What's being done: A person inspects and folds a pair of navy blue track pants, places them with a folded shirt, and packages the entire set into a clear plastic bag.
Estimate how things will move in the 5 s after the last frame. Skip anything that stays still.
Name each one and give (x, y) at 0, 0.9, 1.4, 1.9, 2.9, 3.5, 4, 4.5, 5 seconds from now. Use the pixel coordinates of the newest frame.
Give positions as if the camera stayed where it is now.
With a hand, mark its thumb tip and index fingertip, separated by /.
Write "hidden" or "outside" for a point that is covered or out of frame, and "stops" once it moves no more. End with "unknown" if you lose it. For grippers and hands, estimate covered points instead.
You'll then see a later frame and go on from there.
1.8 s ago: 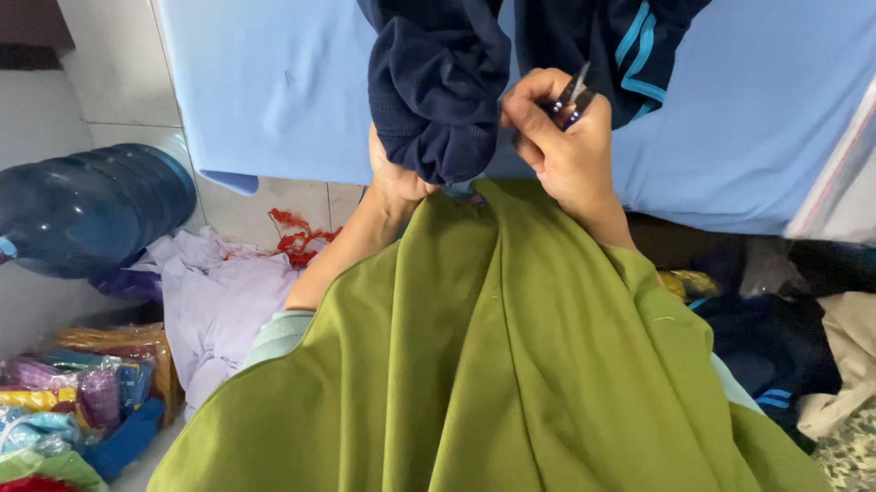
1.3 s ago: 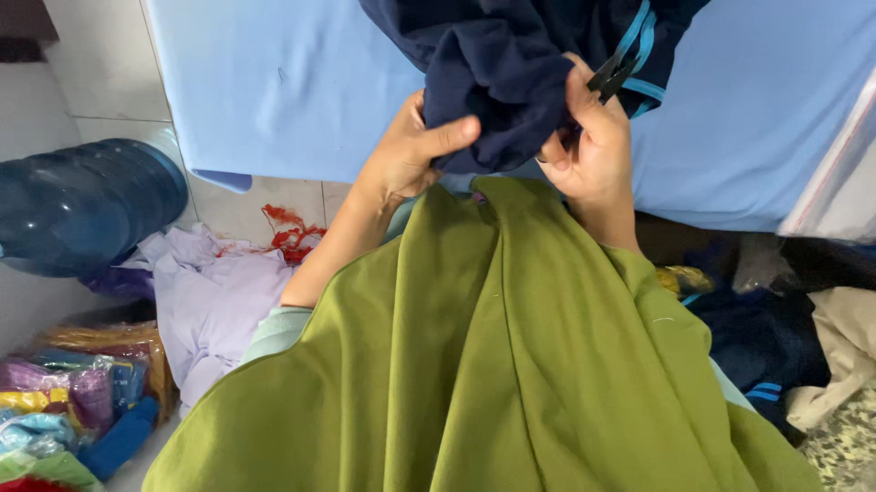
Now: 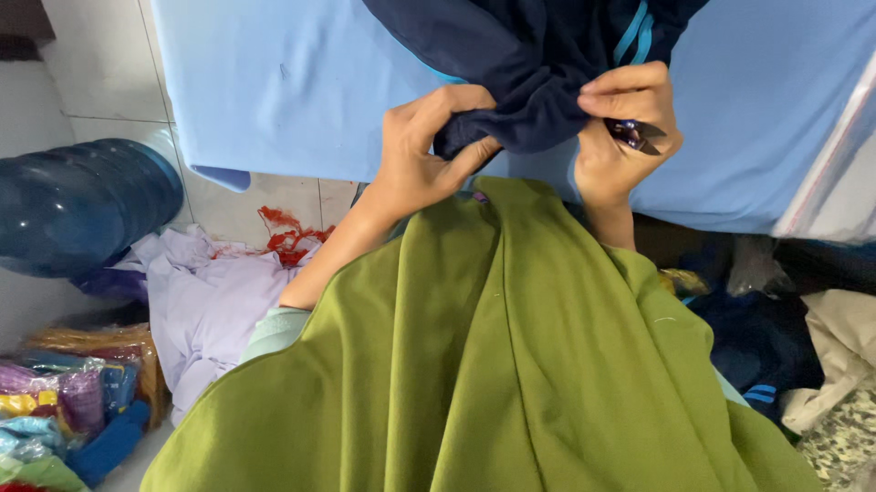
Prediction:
navy blue track pants: (520, 57) (529, 57) (541, 49) (531, 42) (535, 43) (528, 53) (492, 73) (491, 72) (505, 68)
thread snips: (634, 134) (662, 129) (657, 159) (546, 109) (531, 113) (614, 142) (573, 128) (610, 116) (609, 93)
left hand: (503, 137)/(491, 123) (481, 109)/(487, 107) (491, 118)/(483, 92) (493, 120)/(493, 113) (490, 128)/(489, 125) (469, 112)/(475, 106) (387, 105)/(409, 101) (349, 98)/(345, 86) (457, 132)/(462, 128)
right hand: (592, 99)/(589, 114) (597, 133)/(601, 133) (600, 167)/(596, 156) (523, 122)/(540, 115) (523, 118)/(540, 127) (578, 161)/(569, 173) (534, 153)/(509, 127) (560, 117)/(559, 123) (554, 87)/(562, 98)

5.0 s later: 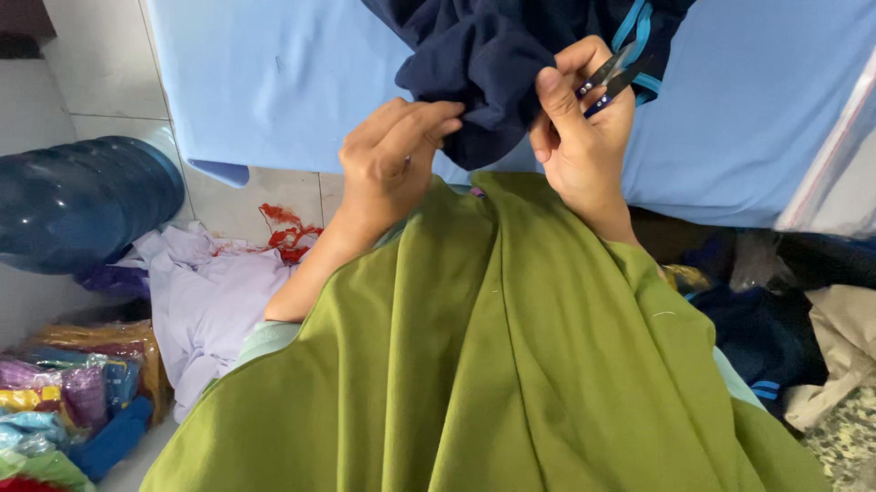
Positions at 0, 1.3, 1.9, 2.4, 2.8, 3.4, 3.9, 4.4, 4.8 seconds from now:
navy blue track pants: (500, 57) (471, 50) (460, 46) (449, 51) stops
thread snips: (606, 82) (566, 125) (507, 112) (487, 116) (485, 123) (485, 126) (484, 126) (489, 126) (493, 125)
left hand: (452, 123)/(457, 119) (488, 131)/(475, 107) (463, 141)/(451, 144) (458, 141)/(463, 136) (464, 152)/(460, 145) stops
right hand: (549, 77)/(558, 88) (514, 132)/(510, 121) (481, 129)/(477, 106) (462, 135)/(472, 125) (462, 147)/(471, 141) (462, 145)/(466, 147) (461, 149)/(469, 148) stops

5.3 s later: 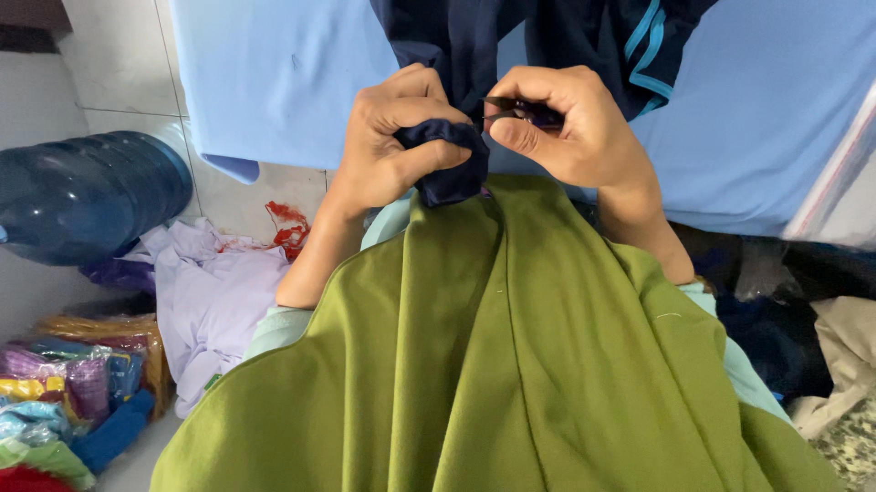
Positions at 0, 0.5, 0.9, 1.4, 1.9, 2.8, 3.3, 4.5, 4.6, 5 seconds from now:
navy blue track pants: (468, 52) (464, 53) (469, 52) (472, 45) (467, 39) (466, 39) (479, 29) (391, 38) (360, 33) (337, 42)
thread snips: (524, 112) (552, 82) (602, 136) (545, 124) (504, 106) (500, 103) (534, 94) (583, 100) (552, 54) outside
left hand: (473, 151)/(473, 142) (465, 147)/(471, 131) (462, 136)/(468, 121) (454, 104)/(457, 97) (462, 116)/(464, 111) (464, 114)/(462, 109) (468, 119)/(464, 110) (291, 122)/(255, 131) (243, 98)/(219, 114) (224, 116)/(221, 103)
right hand: (489, 132)/(495, 133) (526, 88)/(527, 116) (552, 159)/(580, 173) (474, 120)/(500, 124) (488, 125)/(493, 114) (482, 120)/(495, 115) (463, 112)/(466, 90) (540, 87)/(533, 77) (528, 39)/(522, 11) outside/(549, 9)

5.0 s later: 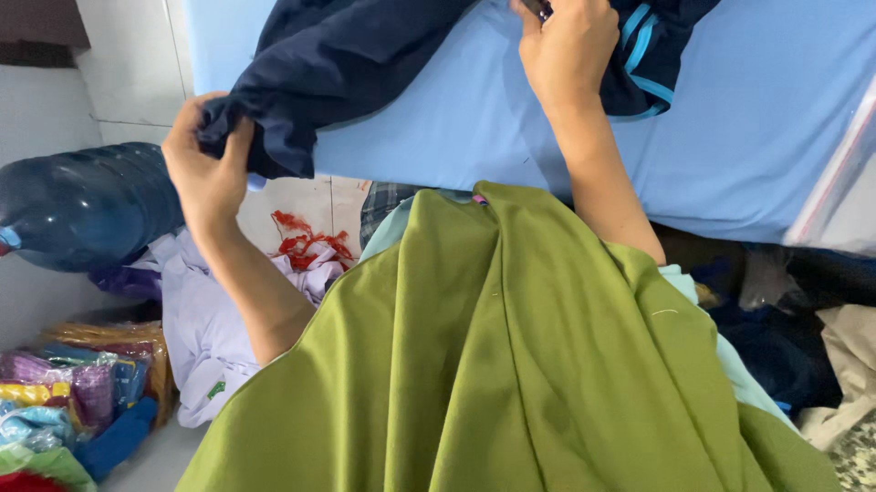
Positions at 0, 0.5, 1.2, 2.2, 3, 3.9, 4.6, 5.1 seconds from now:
navy blue track pants: (349, 57) (349, 76) (302, 68) (270, 34) outside (402, 1) (515, 23) (599, 38)
thread snips: (539, 8) (579, 163) (627, 232) (597, 2) (680, 269) (684, 187) (681, 130) (677, 63)
left hand: (243, 126)/(240, 114) (242, 150)/(224, 151) (116, 175)/(157, 98) (163, 176)/(156, 131) (307, 35)/outside (576, 93)/(557, 64) (480, 144)/(491, 154) (551, 130)/(547, 67)
right hand: (520, 12)/(552, 26) (550, 175)/(556, 185) (600, 238)/(644, 243) outside/(566, 3) (641, 284)/(645, 288) (642, 199)/(645, 207) unknown

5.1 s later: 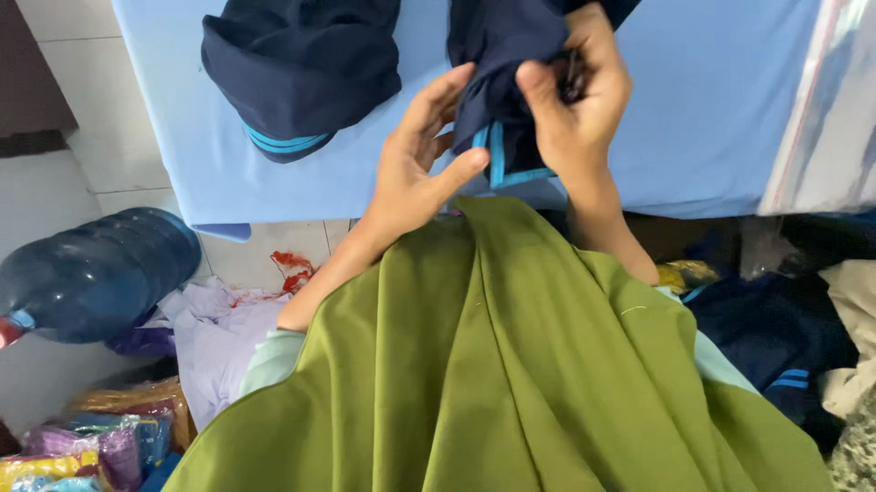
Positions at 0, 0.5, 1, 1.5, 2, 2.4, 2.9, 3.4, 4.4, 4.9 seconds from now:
navy blue track pants: (513, 55) (491, 74) (494, 55) (493, 75) (502, 62) (500, 64) (501, 65) (496, 74) (473, 84) (500, 76)
thread snips: (572, 74) (603, 96) (551, 107) (569, 82) (534, 122) (552, 95) (540, 134) (567, 131) (525, 118) (592, 95)
left hand: (475, 152)/(462, 93) (419, 101)/(414, 140) (482, 145)/(462, 118) (416, 118)/(431, 124) (454, 140)/(439, 120) (413, 133)/(426, 144) (428, 103)/(453, 117) (413, 94)/(441, 121) (401, 126)/(436, 111) (425, 138)/(437, 154)
right hand: (539, 72)/(548, 45) (551, 106)/(568, 107) (507, 146)/(518, 115) (547, 95)/(536, 118) (506, 134)/(509, 157) (515, 99)/(519, 126) (497, 129)/(503, 135) (507, 154)/(524, 134) (484, 135)/(498, 152) (559, 106)/(566, 99)

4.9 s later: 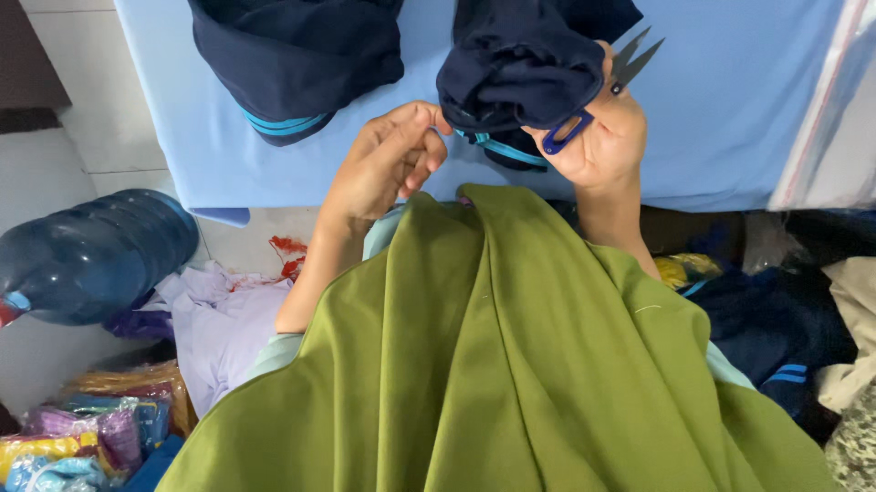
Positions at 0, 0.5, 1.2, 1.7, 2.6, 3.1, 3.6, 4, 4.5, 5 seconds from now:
navy blue track pants: (513, 61) (498, 76) (498, 90) (485, 83) (497, 80) (498, 81) (489, 81) (487, 70) (489, 64) (486, 83)
thread snips: (609, 85) (580, 113) (621, 75) (566, 89) (588, 123) (583, 134) (584, 122) (484, 129) (475, 121) (578, 88)
left hand: (434, 125)/(446, 142) (433, 100)/(452, 105) (426, 111)/(449, 123) (432, 96)/(444, 116) (457, 131)/(463, 112) (451, 126)/(457, 131) (417, 118)/(424, 130) (423, 129)/(424, 136) (436, 143)/(440, 148) (398, 129)/(405, 145)
right hand: (574, 95)/(583, 87) (553, 121)/(540, 116) (598, 79)/(583, 118) (524, 83)/(528, 105) (543, 117)/(550, 113) (529, 125)/(536, 128) (555, 126)/(539, 143) (459, 144)/(479, 140) (468, 132)/(485, 129) (540, 105)/(548, 101)

